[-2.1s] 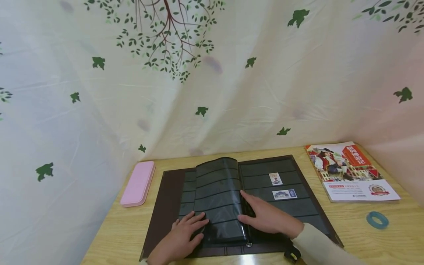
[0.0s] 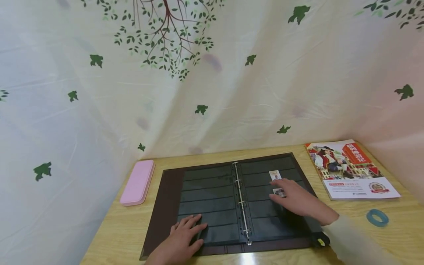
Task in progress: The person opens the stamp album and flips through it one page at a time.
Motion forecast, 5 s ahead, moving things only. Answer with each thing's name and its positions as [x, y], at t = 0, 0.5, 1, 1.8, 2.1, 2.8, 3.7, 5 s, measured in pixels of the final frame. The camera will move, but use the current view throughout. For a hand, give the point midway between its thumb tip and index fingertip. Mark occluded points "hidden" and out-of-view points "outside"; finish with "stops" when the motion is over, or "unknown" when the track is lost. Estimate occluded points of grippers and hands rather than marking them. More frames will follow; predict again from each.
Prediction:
black album page with two white stamps: [272, 202] [272, 202] [272, 202] [280, 203] [279, 202] [279, 201] [271, 201] [254, 191]
right hand: [270, 191] [301, 207] [304, 203] [303, 205] [304, 203] [304, 202] [299, 198] [267, 205]

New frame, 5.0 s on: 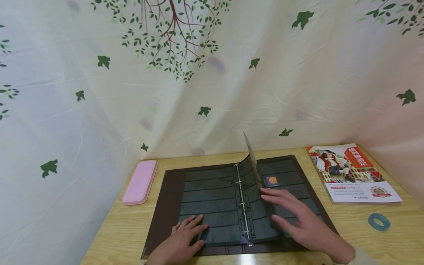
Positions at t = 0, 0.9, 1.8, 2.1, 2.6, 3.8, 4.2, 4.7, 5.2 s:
black album page with two white stamps: [258, 188] [247, 186] [229, 181] [216, 190] [219, 197] [221, 200] [220, 199] [214, 202] [212, 205]
right hand: [268, 206] [253, 203] [240, 208] [237, 220] [236, 225] [245, 202] [245, 202] [242, 202] [238, 206]

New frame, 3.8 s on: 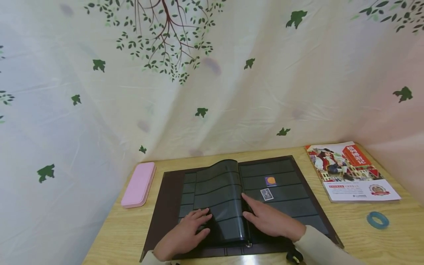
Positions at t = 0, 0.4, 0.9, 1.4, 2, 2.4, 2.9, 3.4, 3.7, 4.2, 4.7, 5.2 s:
black album page with two white stamps: [219, 201] [217, 202] [211, 202] [201, 208] stops
black album page with orange and gray stamps: [282, 198] [282, 198] [282, 198] [282, 198] [282, 198] [282, 198] [282, 198] [270, 202] [267, 202] [246, 204] [231, 201] [225, 191]
left hand: [213, 222] [211, 222] [204, 222] [204, 227] unknown
right hand: [243, 202] [243, 203] [240, 203] [236, 207] [274, 192] [299, 198] [298, 199] [298, 195] [296, 192] [285, 190] [271, 191] [249, 196]

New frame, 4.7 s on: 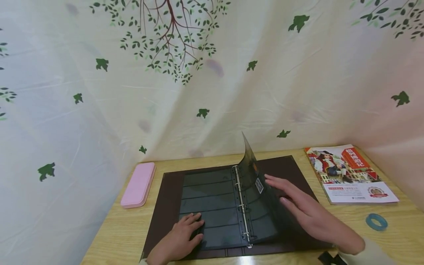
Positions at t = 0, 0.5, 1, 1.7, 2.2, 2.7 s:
black album page with orange and gray stamps: [258, 191] [243, 188] [224, 184] [217, 198] [219, 201] hidden
right hand: [273, 191] [251, 196] [242, 213] [237, 218] [241, 208] unknown

